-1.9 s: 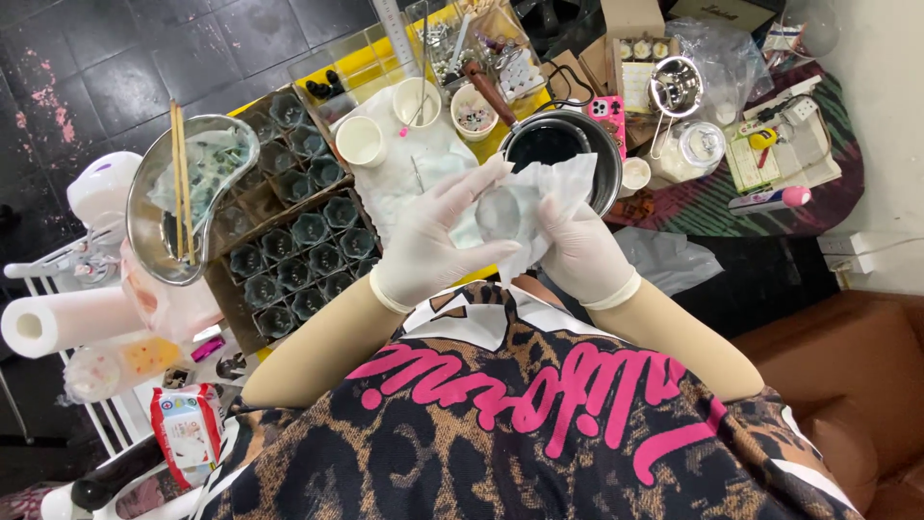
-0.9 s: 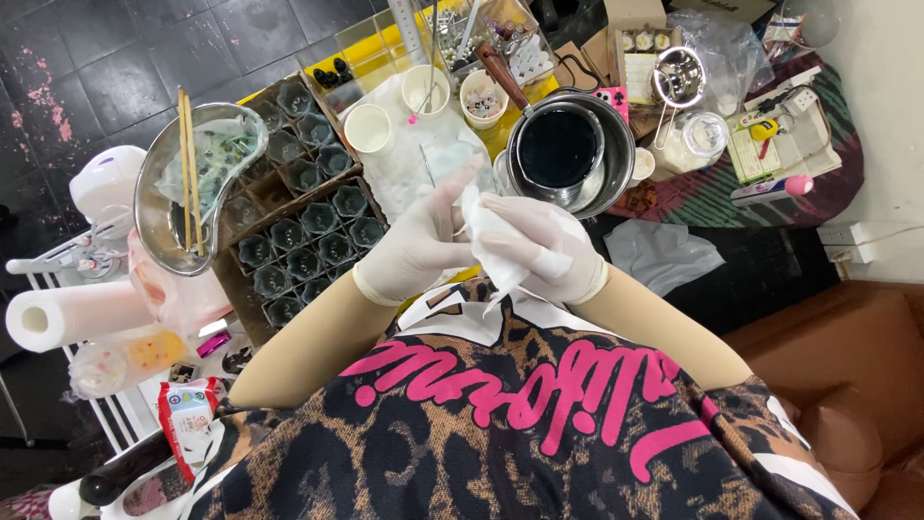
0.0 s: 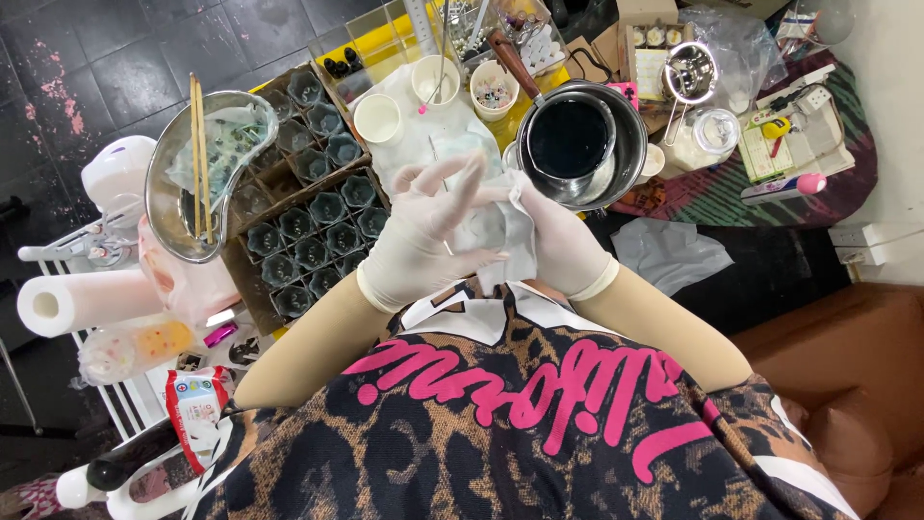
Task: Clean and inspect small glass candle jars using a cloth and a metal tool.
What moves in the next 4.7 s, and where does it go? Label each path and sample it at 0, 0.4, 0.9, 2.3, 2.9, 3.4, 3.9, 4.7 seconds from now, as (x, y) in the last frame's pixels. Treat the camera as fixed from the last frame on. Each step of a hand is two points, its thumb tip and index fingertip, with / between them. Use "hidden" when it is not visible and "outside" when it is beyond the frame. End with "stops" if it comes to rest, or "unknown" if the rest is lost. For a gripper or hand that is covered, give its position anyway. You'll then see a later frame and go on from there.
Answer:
small hexagonal glass jar: (484, 228) (478, 227) (452, 222) (443, 229) (408, 231) (257, 181) (288, 170) (285, 172)
white cleaning wipe: (518, 228) (514, 240) (475, 235) hidden hidden hidden hidden hidden
thin metal spatula: (442, 185) (442, 185) (442, 185) (442, 185) (442, 185) (442, 185) (440, 180) (393, 214)
left hand: (504, 264)/(482, 157) (498, 263)/(471, 151) (462, 218)/(472, 176) (461, 249)/(465, 207) (376, 247)/(430, 216) (282, 185)/(241, 174) (306, 176)/(272, 171) (363, 172)/(397, 159)
right hand: (522, 177)/(464, 188) (516, 189)/(487, 209) (487, 241)/(468, 198) (473, 212)/(456, 163) (486, 249)/(451, 213) (471, 218)/(484, 224) (474, 227)/(474, 211) (506, 254)/(486, 236)

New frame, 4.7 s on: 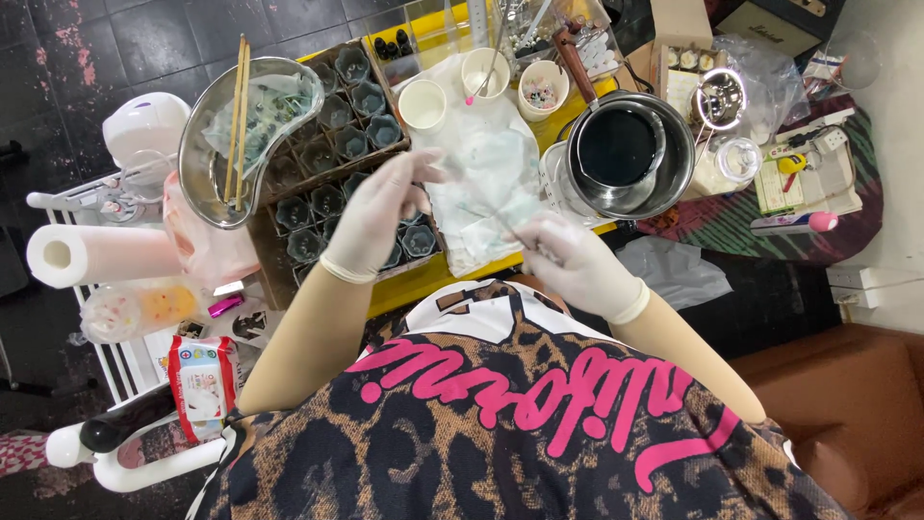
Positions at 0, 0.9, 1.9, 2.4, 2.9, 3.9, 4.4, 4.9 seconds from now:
thin metal spatula: (488, 211) (515, 232) (594, 197) (682, 179) (705, 179) (715, 179) (619, 117) (481, 182)
left hand: (402, 164)/(435, 156) (468, 194)/(517, 184) (472, 198)/(519, 182) (490, 183)/(521, 175) (494, 175)/(518, 169) (474, 175)/(499, 171) (418, 168)/(442, 161) (376, 215)/(400, 206)
right hand: (530, 262)/(514, 242) (563, 248)/(559, 232) (615, 228)/(614, 219) (701, 242)/(694, 229) (716, 237)/(711, 231) (737, 231)/(729, 219) (608, 221)/(603, 193) (503, 225)/(494, 217)

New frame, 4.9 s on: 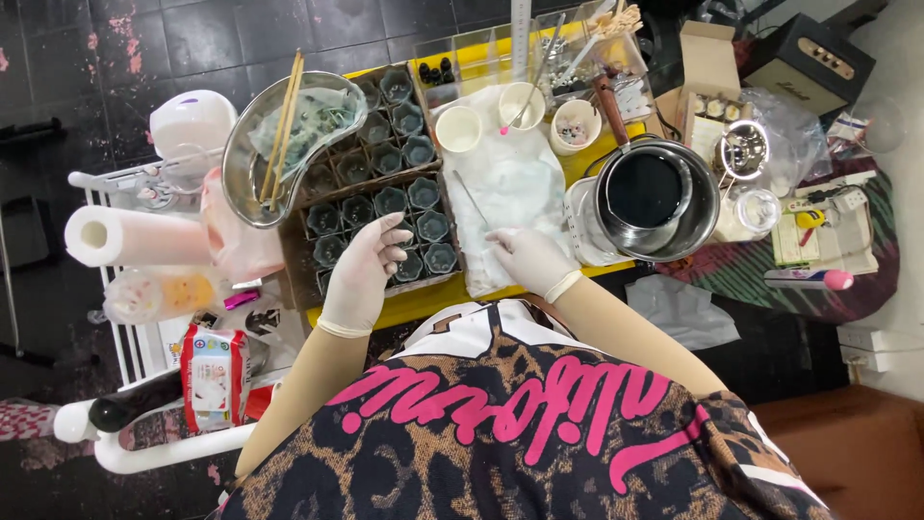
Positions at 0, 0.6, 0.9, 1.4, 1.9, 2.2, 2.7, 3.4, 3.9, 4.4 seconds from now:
small hexagonal glass jar: (423, 192) (423, 192) (423, 192) (423, 192) (423, 192) (423, 192) (423, 192) (398, 173) (395, 172) (372, 232)
white cleaning wipe: hidden (523, 236) (516, 247) (498, 252) (482, 248) (489, 244) (490, 233) (509, 237) (507, 236) (461, 246)
left hand: (373, 225)/(398, 218) (512, 244)/(515, 231) (519, 240)/(518, 235) (490, 239)/(496, 235) (459, 219)/(462, 230) (431, 197)/(462, 212) (455, 195)/(466, 195) (414, 189)/(382, 177) (390, 183)/(372, 181) (373, 221)/(409, 200)
right hand: (496, 247)/(490, 239) (560, 188)/(522, 175) (566, 204)/(523, 168) (526, 228)/(506, 170) (490, 250)/(492, 221) (503, 227)/(496, 229) (501, 249)/(483, 215) (526, 227)/(498, 213) (523, 230)/(495, 218) (469, 249)/(450, 216)

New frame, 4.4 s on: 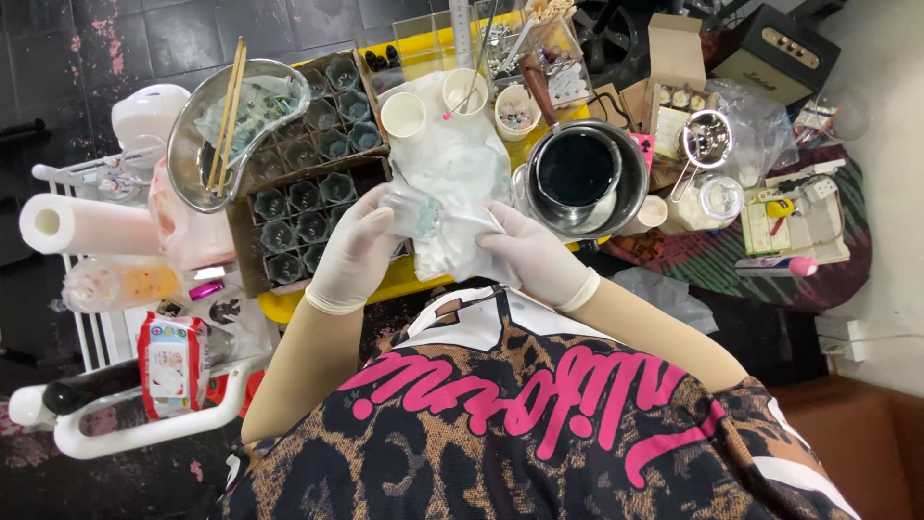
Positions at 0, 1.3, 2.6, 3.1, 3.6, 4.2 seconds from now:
small hexagonal glass jar: (411, 215) (471, 155) (515, 160) (526, 157) (513, 150) (499, 154)
white cleaning wipe: (474, 238) (502, 244) (548, 218) (548, 224) (561, 235) (597, 226)
left hand: (387, 214)/(421, 192) (479, 173)/(464, 143) (497, 142)/(495, 159) (505, 144)/(506, 151) (492, 140)/(492, 144) (481, 145)/(487, 152)
right hand: (482, 241)/(460, 209) (504, 231)/(509, 145) (541, 218)/(534, 171) (550, 220)/(539, 170) (566, 218)/(541, 183) (599, 201)/(558, 187)

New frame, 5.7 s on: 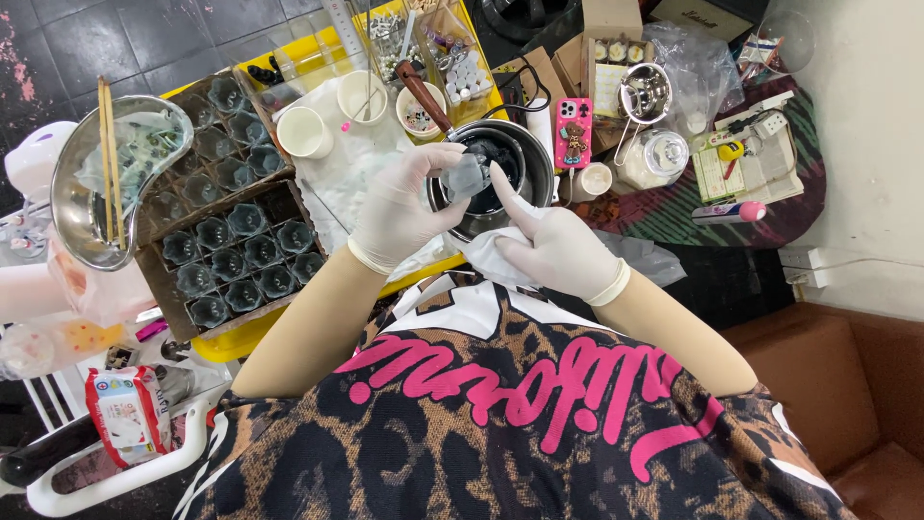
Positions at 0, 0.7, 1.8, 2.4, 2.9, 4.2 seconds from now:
white cleaning wipe: (495, 256) (514, 244) (509, 218) stops
left hand: (464, 205)/(457, 163) (456, 184)/(455, 158) (445, 142)/(464, 171) (436, 137)/(456, 161) (438, 137)/(458, 162) (458, 202)/(450, 152)
right hand: (504, 244)/(495, 164) (523, 231)/(508, 158) (516, 214)/(493, 175) stops

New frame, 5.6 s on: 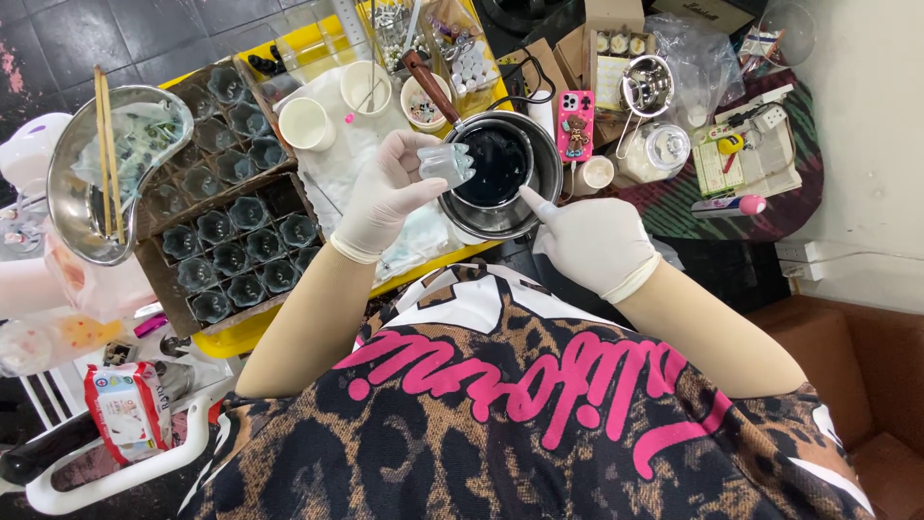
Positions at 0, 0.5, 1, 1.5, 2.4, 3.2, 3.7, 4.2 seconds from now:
small hexagonal glass jar: (446, 165) (453, 191) (468, 197) (424, 194) (410, 222) (394, 239) (392, 230) (411, 238)
white cleaning wipe: (541, 240) (564, 194) (495, 192) (478, 214) (466, 215) (419, 240) (415, 247) (455, 198)
left hand: (441, 186)/(434, 145) (442, 219)/(444, 166) (466, 230)/(454, 178) (430, 219)/(408, 182) (411, 252)/(370, 182) (386, 246)/(388, 200) (379, 235)/(387, 191) (394, 253)/(386, 173)
right hand: (544, 236)/(527, 191) (575, 179)/(570, 133) (507, 190)/(475, 166) (494, 203)/(461, 175) (457, 181)/(429, 194) (427, 231)/(409, 223) (422, 230)/(404, 210) (464, 186)/(449, 156)

